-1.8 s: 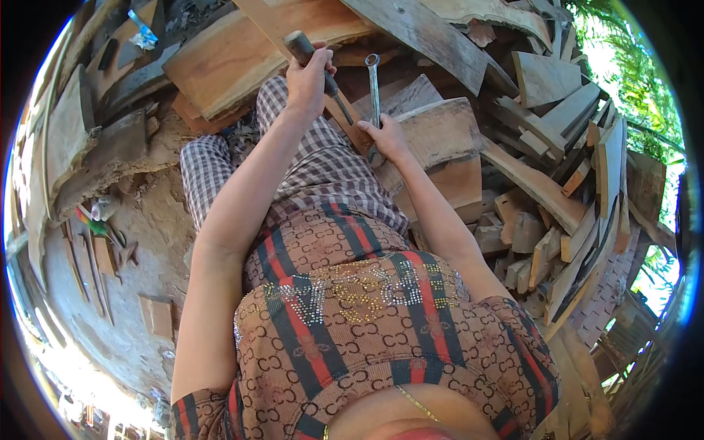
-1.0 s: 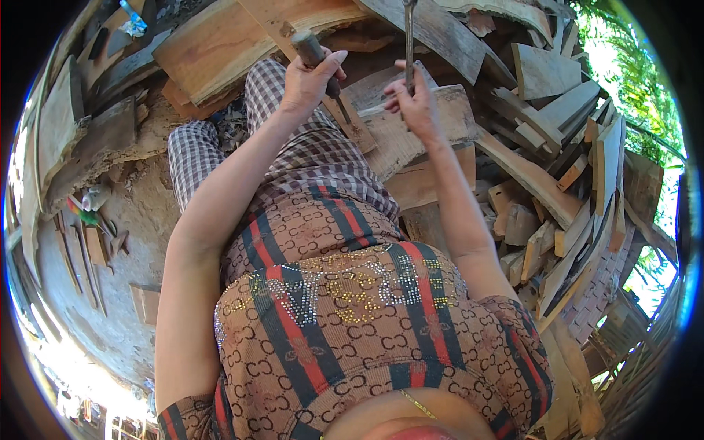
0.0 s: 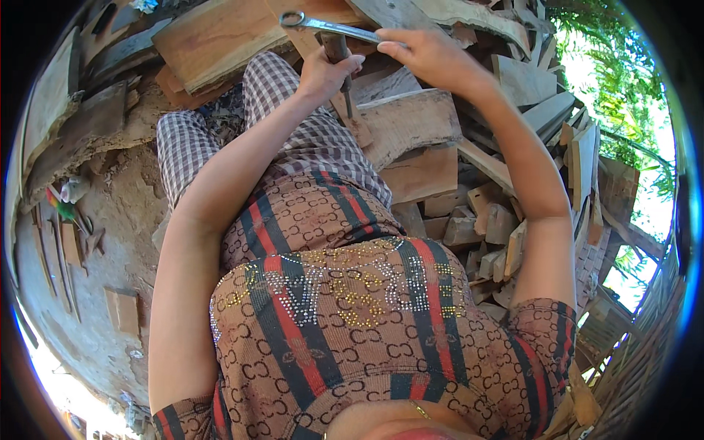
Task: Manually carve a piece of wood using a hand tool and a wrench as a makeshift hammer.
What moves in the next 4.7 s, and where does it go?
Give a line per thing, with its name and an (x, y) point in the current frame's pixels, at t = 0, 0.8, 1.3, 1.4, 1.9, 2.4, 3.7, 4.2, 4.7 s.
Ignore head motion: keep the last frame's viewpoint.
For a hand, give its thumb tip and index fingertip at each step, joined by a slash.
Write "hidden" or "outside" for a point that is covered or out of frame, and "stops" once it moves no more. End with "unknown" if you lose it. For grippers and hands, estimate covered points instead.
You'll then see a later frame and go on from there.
wooden-handled chisel: (342, 68) (345, 72) (343, 78) (348, 73) (376, 80) (380, 81) (374, 78) (370, 69) (364, 78)
metal wrench: (350, 32) (364, 55) (371, 66) (361, 62) (394, 39) (402, 38) (387, 31) (385, 23) (383, 48)
left hand: (362, 57)/(354, 61) (358, 60)/(353, 62) (358, 68)/(352, 70) (363, 71)/(352, 69) (545, 170)/(525, 111) (534, 305)/(571, 177) unknown
right hand: (390, 30)/(393, 21) (419, 0)/outside (360, 104)/(361, 85) (350, 109)/(355, 94) (357, 90)/(365, 86) (356, 92)/(364, 90) (360, 83)/(366, 79) (356, 76)/(364, 77) (349, 86)/(355, 82)

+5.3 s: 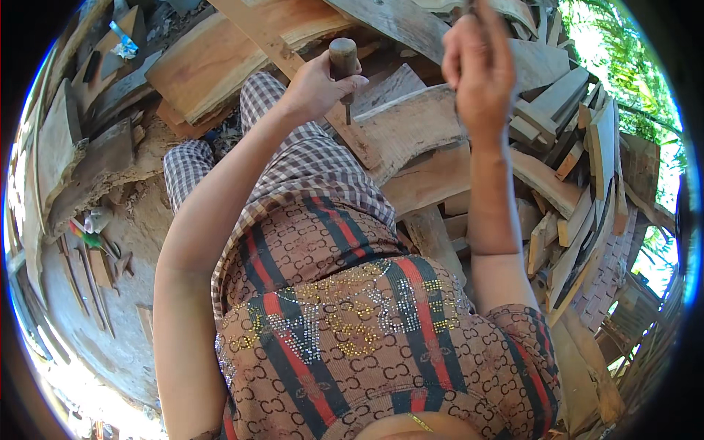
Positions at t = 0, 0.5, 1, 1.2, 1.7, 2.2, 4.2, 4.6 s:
wooden-handled chisel: (345, 79) (352, 76) (345, 72) (341, 76) (347, 76) outside (168, 48) (127, 172)
metal wrench: (470, 13) (399, 18) (341, 32) (322, 39) (368, 23) (388, 96) (422, 80) (406, 118)
left hand: (362, 79)/(353, 69) (358, 70)/(342, 61) (359, 61)/(341, 55) (354, 63)/(334, 57) (360, 67)/(343, 61) outside (145, 38)/(158, 36) (107, 187)/(113, 176)
right hand: (472, 24)/outside outside unknown

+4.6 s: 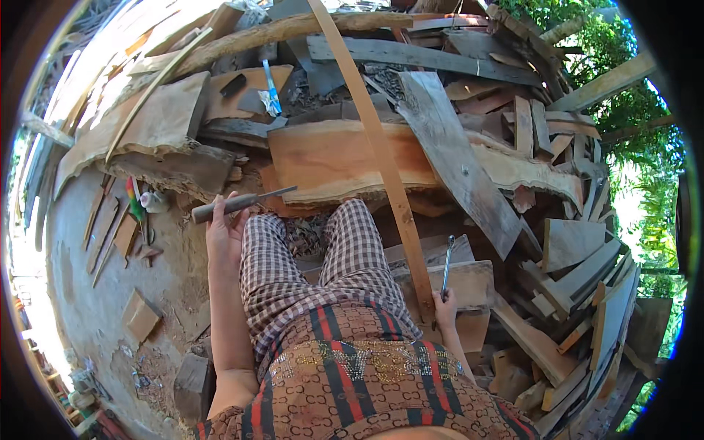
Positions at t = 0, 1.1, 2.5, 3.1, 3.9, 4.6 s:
wooden-handled chisel: (241, 202) (370, 158) (261, 157) (240, 153) (334, 143) (342, 139)
metal wrench: (447, 271) (509, 315) (424, 153) (393, 180) (394, 201) (343, 110)
long thin wooden strip: (354, 86) (365, 112) (259, 134) (283, 134) stops
left hand: (220, 199)/(227, 195) (380, 133)/(377, 139) (259, 138)/(255, 141) (226, 133)/(229, 141) (331, 128)/(326, 132) (348, 131)/(343, 129)
right hand: (435, 293)/(438, 296) (490, 334)/(498, 331) (422, 169)/(428, 171) (395, 196)/(403, 197) (397, 216)/(401, 217) (364, 113)/(365, 109)

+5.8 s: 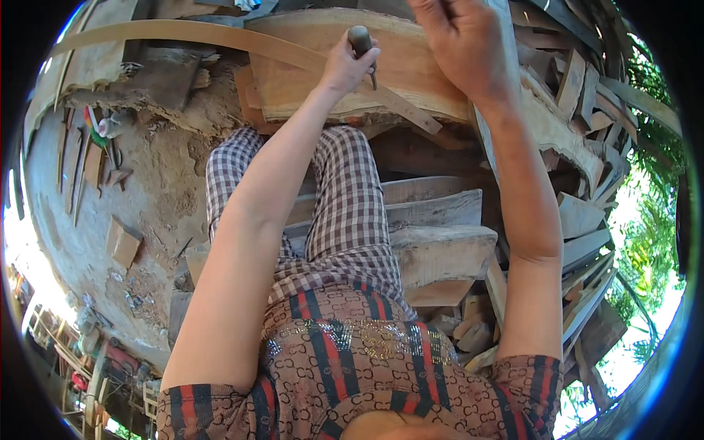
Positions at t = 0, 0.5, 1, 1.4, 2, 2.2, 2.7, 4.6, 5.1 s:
wooden-handled chisel: (366, 57) (367, 70) (362, 75) (341, 60) (330, 44) (300, 27) (282, 42) (352, 53) (359, 57)
metal wrench: hidden (459, 103) (447, 157) (456, 137) (460, 155) (448, 124) (429, 139) hidden hidden
long thin wooden strip: (255, 43) (255, 43) (273, 56) (274, 51) (263, 33) (236, 23) (223, 35) (301, 56) (301, 56)
left hand: (378, 52)/(371, 42) (378, 66)/(370, 55) (368, 69)/(360, 56) (345, 50)/(336, 40) (324, 34)/(317, 28) (291, 14)/(289, 10) (276, 25)/(265, 21) (354, 40)/(346, 35) (358, 46)/(351, 38)
right hand: (407, 2)/outside (465, 134)/(465, 134) (456, 170)/(457, 173) (465, 155)/(468, 157) (459, 174)/(461, 176) (450, 143)/(454, 147) (440, 153)/(446, 157) unknown

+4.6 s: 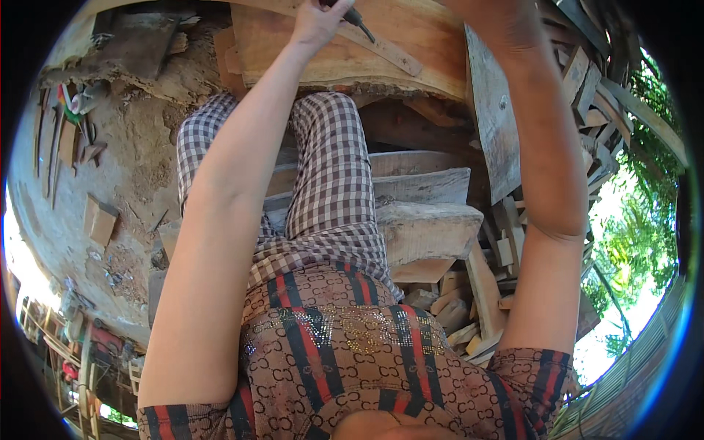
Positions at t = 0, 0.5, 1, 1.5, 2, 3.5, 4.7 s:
wooden-handled chisel: (347, 12) (354, 16) (357, 16) (368, 20) (373, 23) (384, 34) (388, 32)
metal wrench: hidden hidden hidden hidden hidden (452, 89) outside
left hand: outside (354, 5)/outside (357, 8)/outside (368, 10)/outside (374, 15)/(365, 4) (394, 36)/(392, 26) (399, 32)/(395, 24)

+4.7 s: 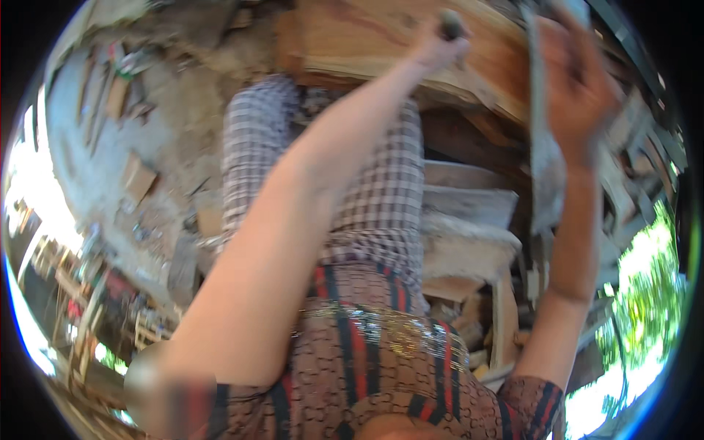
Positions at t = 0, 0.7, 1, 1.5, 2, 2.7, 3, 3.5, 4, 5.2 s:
wooden-handled chisel: (453, 35) (458, 37) (441, 49) (436, 49) (478, 64) (189, 160) (238, 199) (328, 136) outside hidden
metal wrench: (561, 20) (550, 27) (521, 81) (478, 145) (497, 127) (502, 150) (362, 148) (329, 99) outside hidden
long thin wooden strip: (385, 16) (385, 16) (385, 16) (385, 16) outside outside stops
left hand: (465, 37)/(461, 28) (466, 43)/(462, 34) (453, 53)/(450, 40) (446, 50)/(442, 37) (481, 53)/(477, 43) (186, 155)/(175, 148) (269, 208)/(253, 222) (295, 160)/(301, 129) (285, 87)/(297, 78) (271, 83)/(298, 75)
right hand: (547, 28)/(540, 4) (552, 50)/(549, 28) (527, 124)/(529, 121) (478, 162)/(481, 167) (495, 144)/(495, 151) (485, 173)/(479, 173) (377, 179)/(361, 175) (325, 175)/(332, 140) outside unknown

